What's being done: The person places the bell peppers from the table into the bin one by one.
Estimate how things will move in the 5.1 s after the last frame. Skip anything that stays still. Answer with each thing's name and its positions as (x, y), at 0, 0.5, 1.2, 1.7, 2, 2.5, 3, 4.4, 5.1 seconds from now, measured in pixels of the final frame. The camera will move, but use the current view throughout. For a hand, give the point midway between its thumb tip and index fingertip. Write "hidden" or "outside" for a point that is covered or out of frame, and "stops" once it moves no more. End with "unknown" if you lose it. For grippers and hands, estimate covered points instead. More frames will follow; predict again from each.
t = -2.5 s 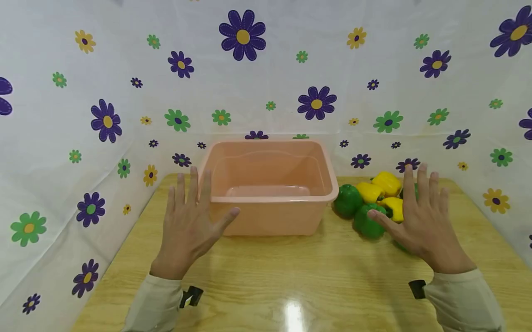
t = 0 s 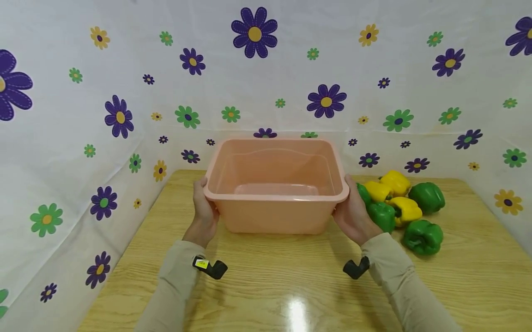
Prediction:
left hand: (210, 172) (210, 176) (209, 180) (208, 182) (209, 183) (208, 184) (221, 179) (250, 198) unknown
right hand: (326, 169) (327, 172) (329, 176) (331, 180) (334, 182) (332, 182) (326, 181) (332, 178) (401, 175)

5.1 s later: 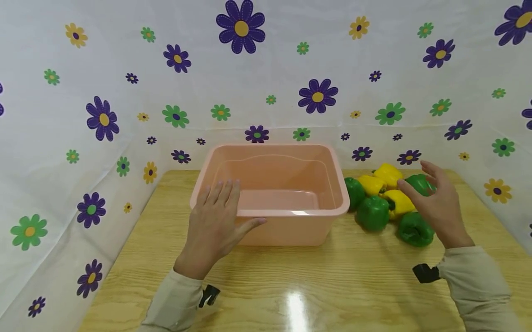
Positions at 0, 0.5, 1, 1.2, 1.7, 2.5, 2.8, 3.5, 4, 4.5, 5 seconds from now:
green bell pepper: (415, 230) (415, 230) (415, 230) (415, 230) (416, 230) (416, 230) (417, 231) (417, 217) (411, 202) (398, 192) (381, 181)
right hand: (394, 170) (406, 190) (407, 207) (406, 211) (403, 217) (402, 218) (402, 218) (403, 205) (395, 192) (381, 183) (366, 172)

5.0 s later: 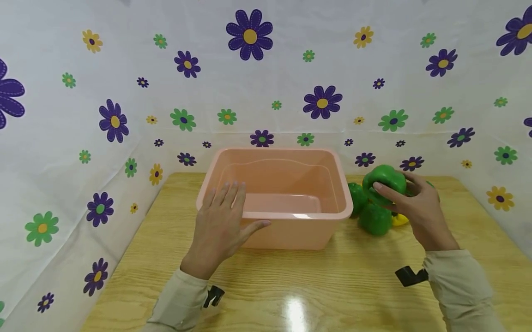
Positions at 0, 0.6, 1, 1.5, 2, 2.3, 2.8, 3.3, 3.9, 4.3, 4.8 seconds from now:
green bell pepper: (385, 185) (367, 177) (362, 174) (354, 173) (348, 175) (346, 174) (344, 174) (342, 174) (341, 173) (341, 174) (309, 210)
right hand: (369, 177) (351, 170) (346, 167) (338, 165) (332, 166) (331, 167) (330, 167) (329, 168) stops

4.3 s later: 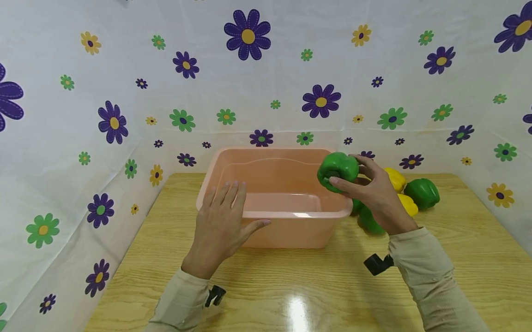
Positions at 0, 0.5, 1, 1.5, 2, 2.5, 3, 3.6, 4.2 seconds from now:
green bell pepper: (338, 172) (306, 211) stops
right hand: (327, 167) (327, 170) (327, 170) (330, 168) (346, 164) (376, 164) (396, 172) (398, 188) (393, 200)

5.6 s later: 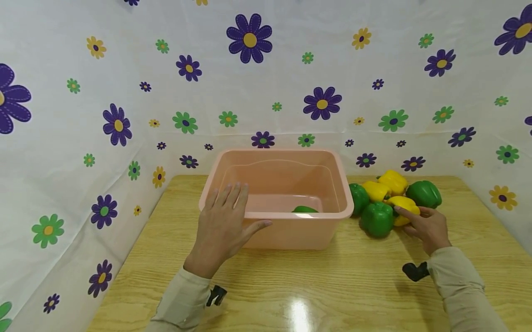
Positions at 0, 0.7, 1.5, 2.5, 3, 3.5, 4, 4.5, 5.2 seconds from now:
yellow bell pepper: (402, 211) (410, 211) (417, 203) (413, 181) (403, 173) (392, 169) (380, 167) (369, 165) (354, 165)
right hand: (391, 205) (399, 206) (407, 197) (398, 176) (392, 169) (383, 164) (373, 163) (362, 161) (350, 161)

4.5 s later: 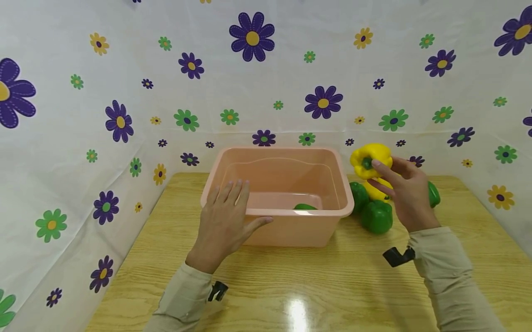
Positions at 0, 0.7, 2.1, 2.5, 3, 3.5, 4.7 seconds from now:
yellow bell pepper: (372, 161) (357, 161) (342, 166) (341, 166) (340, 167) (338, 168) (312, 185)
right hand: (362, 160) (350, 160) (336, 165) (335, 165) stops

